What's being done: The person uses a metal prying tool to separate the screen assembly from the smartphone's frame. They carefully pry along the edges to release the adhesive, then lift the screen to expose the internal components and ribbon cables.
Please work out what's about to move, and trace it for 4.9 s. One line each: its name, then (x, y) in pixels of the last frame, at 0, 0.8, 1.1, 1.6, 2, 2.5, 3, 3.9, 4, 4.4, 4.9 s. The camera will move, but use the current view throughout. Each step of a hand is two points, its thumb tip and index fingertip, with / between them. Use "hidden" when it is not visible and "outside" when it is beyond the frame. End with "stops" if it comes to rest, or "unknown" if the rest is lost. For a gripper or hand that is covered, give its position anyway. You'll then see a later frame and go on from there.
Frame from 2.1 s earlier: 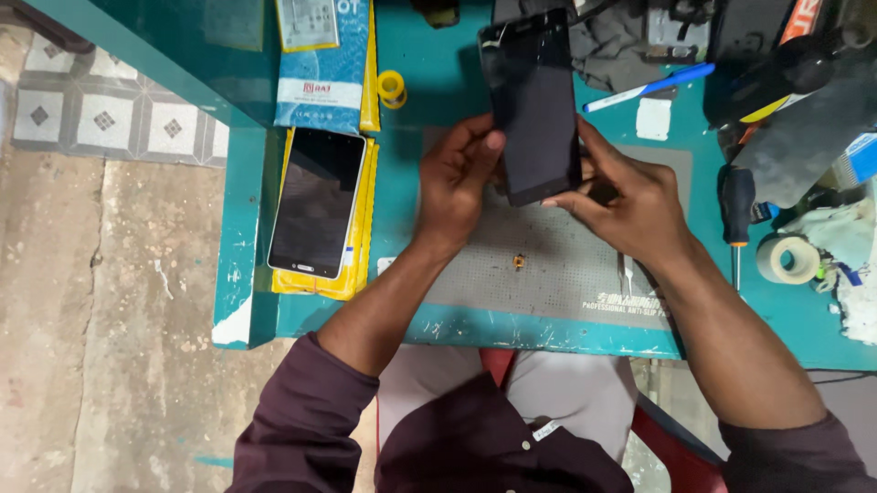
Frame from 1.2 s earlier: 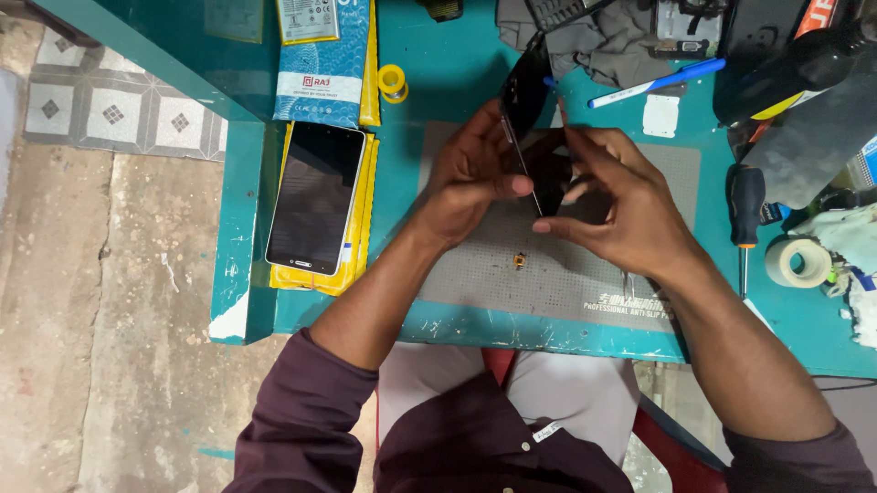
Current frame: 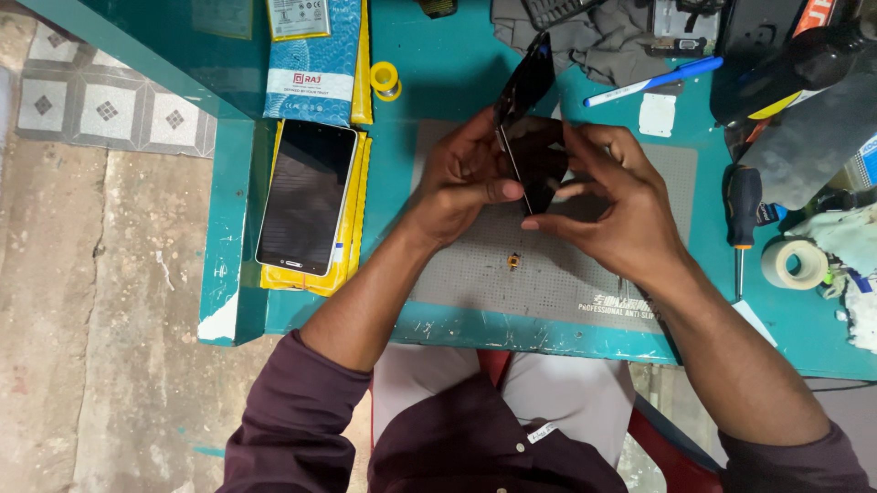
black cracked phone screen assembly: (530, 120) (534, 116) (546, 119) (567, 155) (562, 167) (571, 183) (565, 180) (567, 167) (564, 161) (515, 116) (523, 106)
left hand: (522, 196)/(527, 108) (518, 155)/(532, 140) (515, 148)/(524, 153) (516, 174)/(525, 135) (516, 171)/(515, 149) (529, 190)/(526, 168) (522, 177)/(520, 158) (536, 172)/(540, 174) (533, 159)/(539, 157) (474, 102)/(484, 133) (489, 118)/(501, 114)
right hand: (526, 227)/(559, 121) (524, 216)/(571, 122) (576, 163)/(586, 124) (590, 164)/(603, 157) (586, 175)/(602, 176) (600, 175)/(609, 178) (593, 177)/(611, 189) (605, 149)/(623, 200) (605, 149)/(601, 178) (578, 174)/(573, 206) (594, 156)/(579, 195)

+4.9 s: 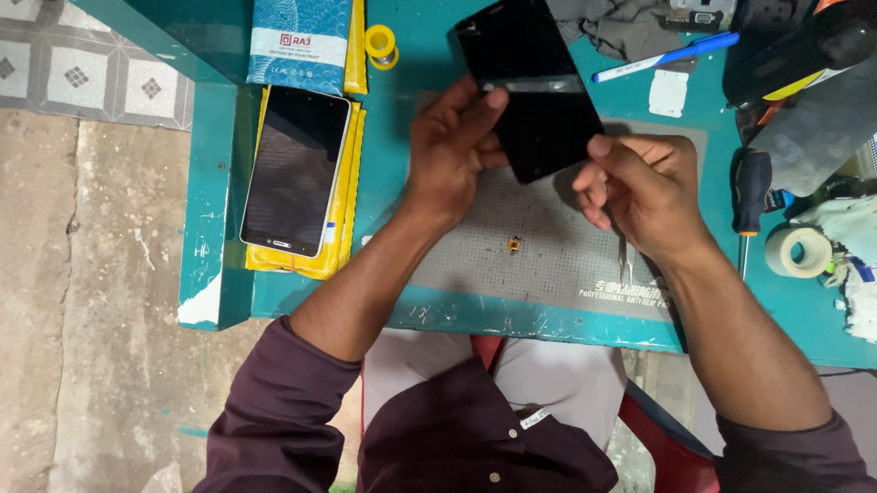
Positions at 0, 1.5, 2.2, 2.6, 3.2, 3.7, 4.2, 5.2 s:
black cracked phone screen assembly: (529, 86) (478, 136) (464, 143) (461, 160) (465, 162) (480, 166) (497, 168) (548, 157)
left hand: (494, 98)/(506, 95) (478, 135)/(487, 113) (460, 108)/(496, 91) (447, 120)/(502, 111) (443, 124)/(510, 121) (455, 110)/(529, 137) (496, 149)/(553, 143) (478, 111)/(576, 135)
right hand: (602, 141)/(584, 182) (552, 215)/(584, 202) (529, 229)/(543, 235) (523, 254)/(539, 247) (514, 263)/(522, 244) (506, 259)/(520, 247) (510, 258)/(520, 246) (545, 246)/(572, 220)

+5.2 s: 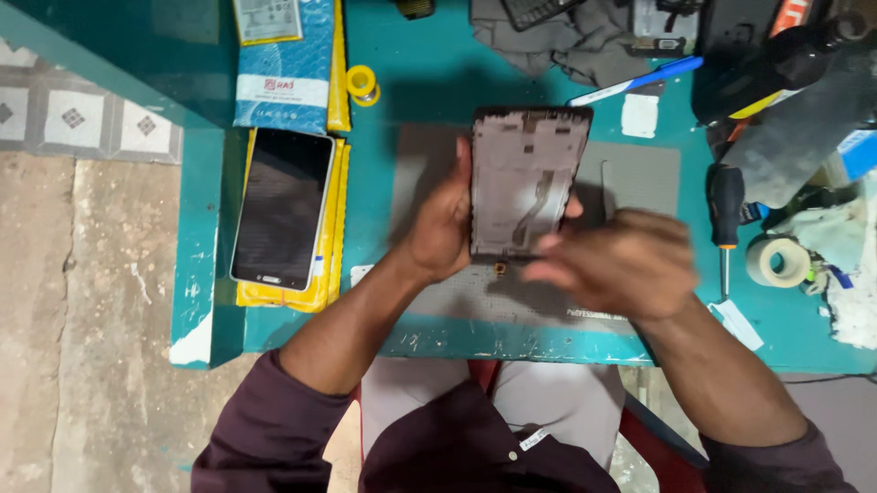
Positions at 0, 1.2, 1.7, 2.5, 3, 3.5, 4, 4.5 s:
black cracked phone screen assembly: (525, 182) (553, 227) (548, 223) (549, 219) (563, 229) (543, 197) (538, 195) (536, 197)
left hand: (454, 142)/(553, 159) (493, 187)/(592, 216) (486, 177)/(589, 207) (486, 181)/(581, 202) (569, 301)/(547, 187) (584, 255)/(540, 169) stops
right hand: (527, 269)/(551, 243) (643, 195)/(608, 191) (637, 189)/(601, 183) (638, 184)/(601, 180) (644, 193)/(606, 178) (654, 186)/(631, 162) (636, 176)/(627, 157) (626, 174)/(622, 158)

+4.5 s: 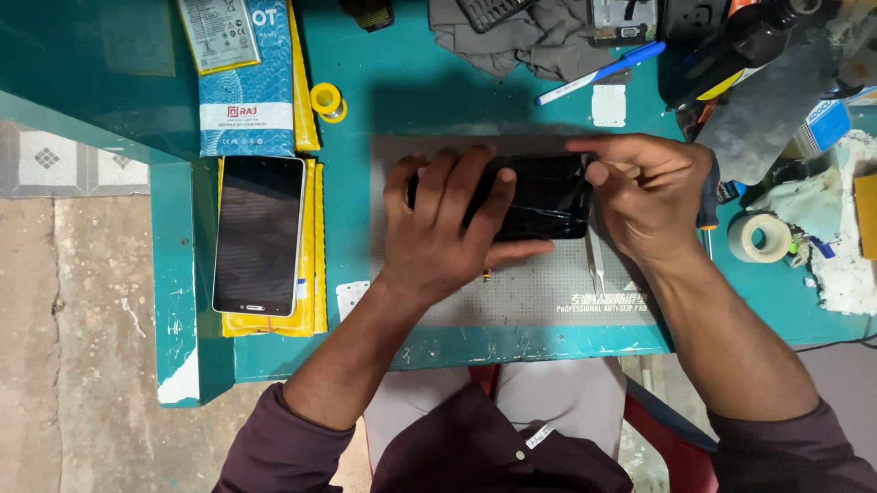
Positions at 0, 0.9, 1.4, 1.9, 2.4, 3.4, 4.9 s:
black cracked phone screen assembly: (503, 197) (520, 207) (509, 181) (522, 193) (519, 192) (451, 124) (489, 135)
metal tweezers: (595, 246) (595, 246) (595, 246) (595, 246) (595, 246) (595, 246) (685, 99)
left hand: (550, 248)/(502, 174) (524, 219)/(500, 164) (487, 190)/(465, 166) (485, 199)/(473, 190) (489, 198)/(475, 188) (415, 154)/(415, 135) (463, 180)/(460, 146)
right hand: (590, 166)/(585, 150) (581, 156)/(574, 138) (569, 163)/(569, 174) (577, 163)/(574, 151) (574, 164)/(575, 160) (537, 177)/(530, 161) (685, 103)/(657, 113)

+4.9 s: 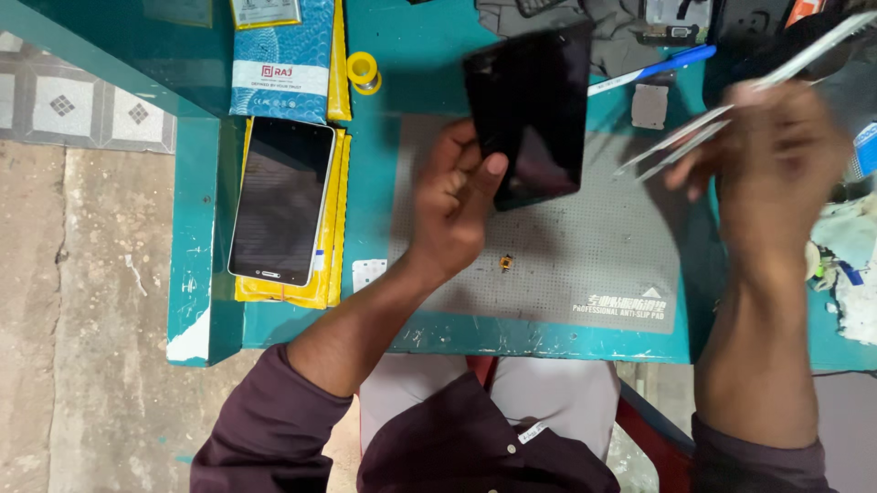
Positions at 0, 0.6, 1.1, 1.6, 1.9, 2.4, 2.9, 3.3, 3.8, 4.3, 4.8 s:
black cracked phone screen assembly: (530, 116) (556, 189) (566, 199) (566, 201) (566, 202) (573, 207) (574, 213) (572, 214) (572, 205) stops
metal tweezers: (747, 93) (777, 120) (771, 262) (765, 270) (773, 285) (773, 243) (780, 188) (774, 185) (767, 191) (750, 270) (740, 283)
left hand: (500, 161)/(499, 126) (530, 205)/(518, 184) (524, 197)/(519, 188) (515, 198)/(517, 189) (519, 198)/(519, 191) (511, 204)/(522, 194) (515, 207)/(527, 197) (517, 218)/(527, 202) (536, 213)/(556, 221) (536, 211)/(558, 222) (539, 219)/(563, 227)
right hand: (741, 99)/(707, 108) (728, 136)/(787, 99) (706, 240)/(767, 222) (681, 233)/(799, 224) (672, 241)/(764, 239) (678, 224)/(745, 212) (705, 204)/(751, 134) (699, 198)/(747, 128) (706, 205)/(763, 133) (686, 255)/(746, 238) (660, 264)/(715, 241)

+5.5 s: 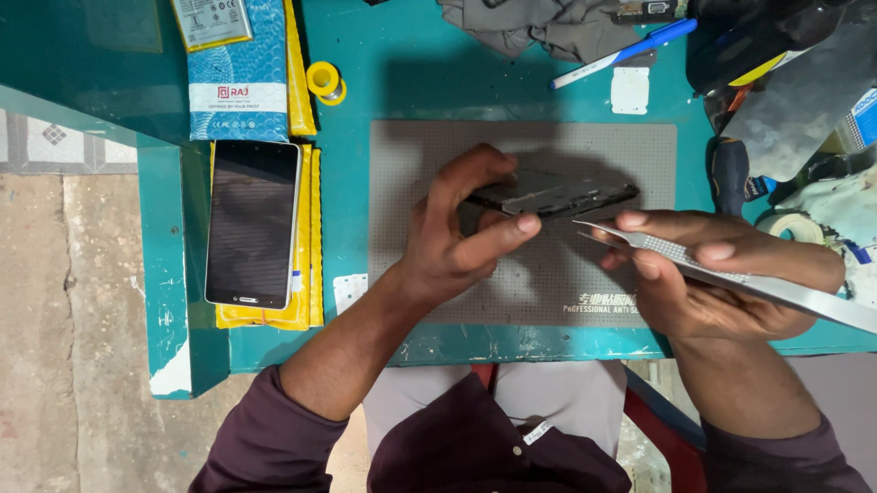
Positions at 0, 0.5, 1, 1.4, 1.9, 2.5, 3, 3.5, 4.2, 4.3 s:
black cracked phone screen assembly: (555, 196) (556, 195) (559, 192) (556, 189) (555, 173) (551, 162) (552, 163) (555, 166) (558, 159) (555, 152)
metal tweezers: (729, 277) (730, 273) (729, 271) (726, 288) (729, 257) (734, 186) (731, 169) (723, 176) (715, 161) (712, 154)
left hand: (521, 203)/(536, 217) (519, 202)/(541, 218) (526, 209)/(546, 222) (519, 199)/(538, 206) (513, 187)/(538, 182) (510, 186)/(544, 180) (515, 191)/(542, 180) (521, 193)/(547, 181) (510, 191)/(544, 171) (499, 184)/(534, 161)
right hand: (649, 254)/(710, 227) (650, 243)/(722, 225) (644, 243)/(715, 225) (630, 253)/(678, 231) (651, 218)/(707, 208) (673, 163)/(706, 163) (663, 153)/(678, 155) (669, 156)/(685, 157) (658, 155)/(671, 151) (652, 143)/(660, 145)

